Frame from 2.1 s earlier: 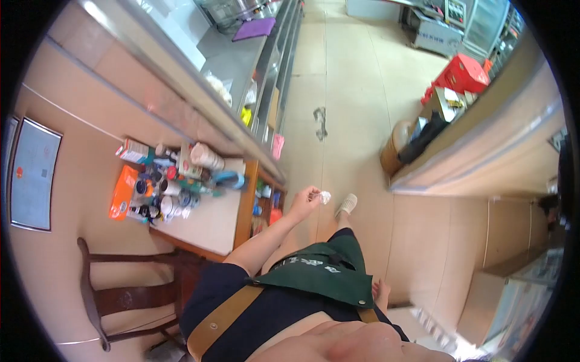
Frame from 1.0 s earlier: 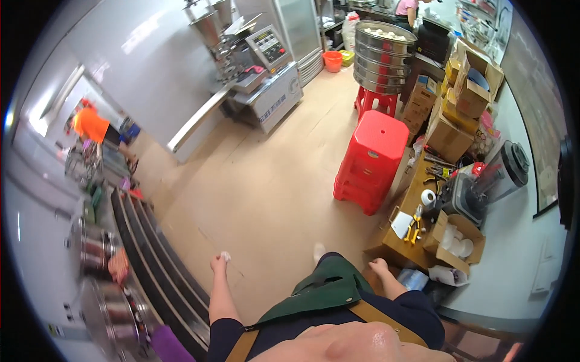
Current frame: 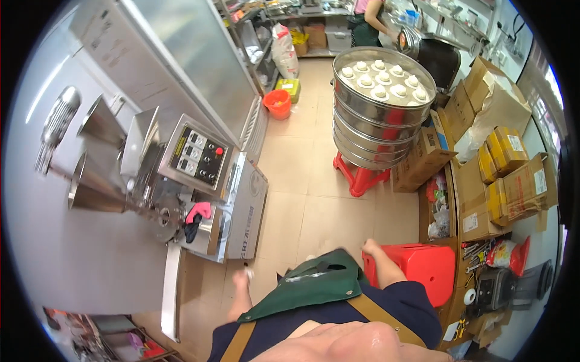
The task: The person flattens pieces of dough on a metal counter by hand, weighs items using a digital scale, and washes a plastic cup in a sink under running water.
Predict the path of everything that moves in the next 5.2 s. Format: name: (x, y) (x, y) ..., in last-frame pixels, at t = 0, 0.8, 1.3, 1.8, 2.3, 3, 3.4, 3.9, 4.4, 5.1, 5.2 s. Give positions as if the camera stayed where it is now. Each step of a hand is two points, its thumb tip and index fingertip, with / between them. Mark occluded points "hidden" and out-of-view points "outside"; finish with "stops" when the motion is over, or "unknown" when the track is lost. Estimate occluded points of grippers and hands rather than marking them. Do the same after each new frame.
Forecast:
crumpled white tissue: (250, 274) (258, 128) (270, 98) hidden hidden hidden hidden hidden hidden hidden hidden
left hand: (242, 270)/(243, 271) (254, 127)/(254, 128) (267, 97)/(266, 98) (277, 91)/(276, 92) (295, 66)/(294, 67) (320, 36)/(319, 37) (345, 31)/(343, 32) (377, 27)/(378, 27) (387, 32)/(391, 30) stops
right hand: (358, 249)/(363, 245) (306, 134)/(311, 135) (336, 121)/(340, 124) (341, 117)/(343, 120) (331, 55)/(333, 57) (339, 26)/(345, 27) (352, 28)/(356, 30) (372, 28)/(375, 29) (388, 32)/(390, 33) (403, 36)/(407, 36) (402, 35)/(406, 34)

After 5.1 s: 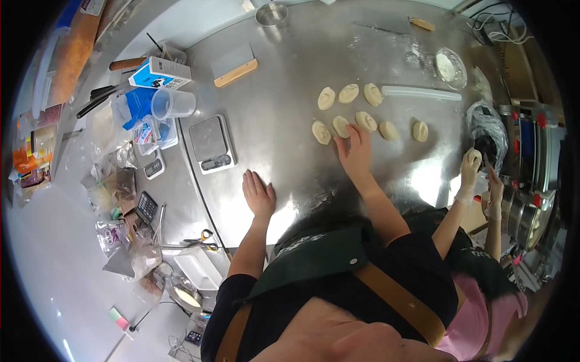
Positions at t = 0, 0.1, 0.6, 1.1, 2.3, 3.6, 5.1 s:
piece of pale dough: (321, 132) (321, 132) (321, 132) (321, 132) (321, 132) (321, 132) (322, 171)
left hand: (269, 184)/(253, 172) (270, 185)/(254, 172) (268, 187)/(257, 176) (268, 190)/(254, 178) (282, 181)/(298, 169) (317, 184)/(315, 160) (319, 180)/(320, 159)
right hand: (341, 137)/(349, 125) (338, 141)/(348, 127) (438, 83)/(440, 79) (449, 71)/(451, 69) (288, 187)/(295, 180) (317, 201)/(322, 180) (328, 191)/(331, 176)

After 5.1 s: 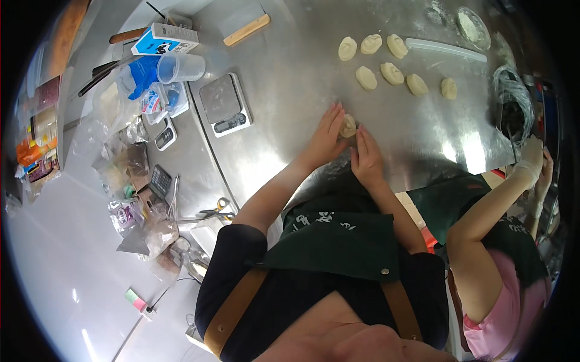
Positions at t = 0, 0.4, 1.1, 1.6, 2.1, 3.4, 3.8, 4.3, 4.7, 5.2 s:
piece of pale dough: (347, 126) (346, 122) (346, 120) (344, 119) (345, 121) (349, 125) (354, 125) (361, 145) (358, 138) (355, 138)
left hand: (343, 138)/(344, 113) (340, 146)/(346, 125) (339, 149)/(344, 127) (341, 148)/(345, 125) (313, 136)/(315, 109) (341, 116)/(338, 109) (347, 124)/(345, 118) (350, 139)/(347, 128) (339, 130)/(338, 119) (352, 137)/(355, 126)
right hand: (354, 149)/(357, 133) (347, 150)/(347, 131) (342, 154)/(347, 127) (340, 154)/(346, 123) (331, 157)/(340, 123) (358, 134)/(363, 127) (353, 133)/(356, 128) (375, 133)/(352, 127) (381, 125)/(356, 121) (357, 136)/(353, 120)

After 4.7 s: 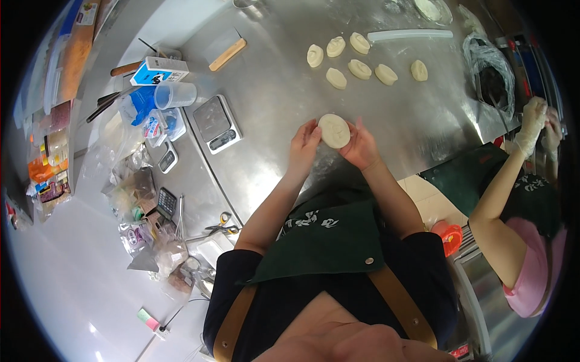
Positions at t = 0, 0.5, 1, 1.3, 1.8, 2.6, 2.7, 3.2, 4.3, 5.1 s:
piece of pale dough: (333, 131) (332, 139) (347, 161) (349, 166) (365, 188) (386, 180) (385, 178) (374, 179) (394, 207) (376, 179)
left hand: (318, 129)/(316, 120) (331, 133)/(333, 123) (323, 140)/(328, 131) (323, 144)/(325, 135) (346, 166)/(346, 145) (349, 142)/(343, 115) (347, 133)/(339, 106) (356, 147)/(347, 116) (368, 183)/(367, 148) (358, 143)/(360, 130)
right hand: (357, 117)/(333, 118) (335, 131)/(330, 118) (327, 140)/(324, 129) (326, 146)/(327, 134) (362, 138)/(336, 135) (412, 160)/(383, 147) (411, 159)/(381, 146) (398, 145)/(366, 134) (400, 139)/(363, 126) (365, 138)/(352, 135)

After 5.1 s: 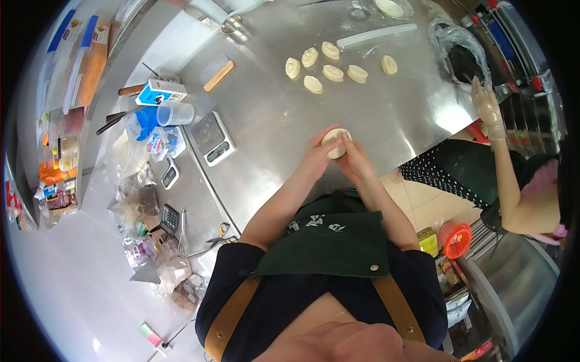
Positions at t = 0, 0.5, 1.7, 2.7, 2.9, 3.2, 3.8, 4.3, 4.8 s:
piece of pale dough: (335, 143) (358, 109) (337, 102) stops
piece of pale dough: (389, 65) (389, 65) (387, 66) (292, 136) (292, 134) (293, 133) (290, 133) (296, 134) (300, 137)
left hand: (337, 138)/(338, 127) (335, 128)/(332, 116) (294, 168)/(295, 164) (294, 158)/(286, 139) (298, 154)/(288, 131) (295, 152)/(293, 130) (302, 155)/(299, 135) (303, 162)/(300, 143) (301, 138)/(295, 132)
right hand: (343, 133)/(332, 134) (362, 110)/(362, 111) (389, 71)/(387, 59) (312, 150)/(303, 133) (312, 157)/(304, 138) (310, 157)/(304, 137) (308, 155)/(301, 137) (309, 168)/(302, 143) (313, 144)/(316, 134)

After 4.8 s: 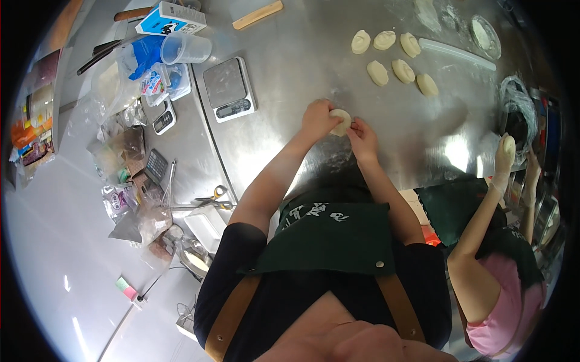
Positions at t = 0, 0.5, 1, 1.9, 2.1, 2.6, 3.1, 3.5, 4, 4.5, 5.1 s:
piece of pale dough: (340, 122) (348, 141) (424, 124) (441, 117) stops
piece of pale dough: (427, 85) (427, 85) (427, 85) (423, 86) (400, 104) (345, 127) stops
left hand: (336, 119)/(331, 109) (343, 138)/(337, 129) (327, 144)/(324, 132) (319, 150)/(315, 142) (307, 147)/(305, 141) (329, 147)/(328, 120) (340, 145)/(338, 115) (334, 147)/(343, 122) (338, 149)/(345, 127) (339, 151)/(343, 126) (338, 148)/(340, 122)
right hand: (345, 128)/(350, 118) (347, 140)/(349, 128) (423, 122)/(423, 117) (415, 88)/(421, 78) (398, 111)/(401, 100) (354, 141)/(357, 121) (348, 144)/(361, 120) (353, 145)/(354, 125) (348, 150)/(348, 129) (340, 153)/(345, 126) (335, 157)/(342, 127)

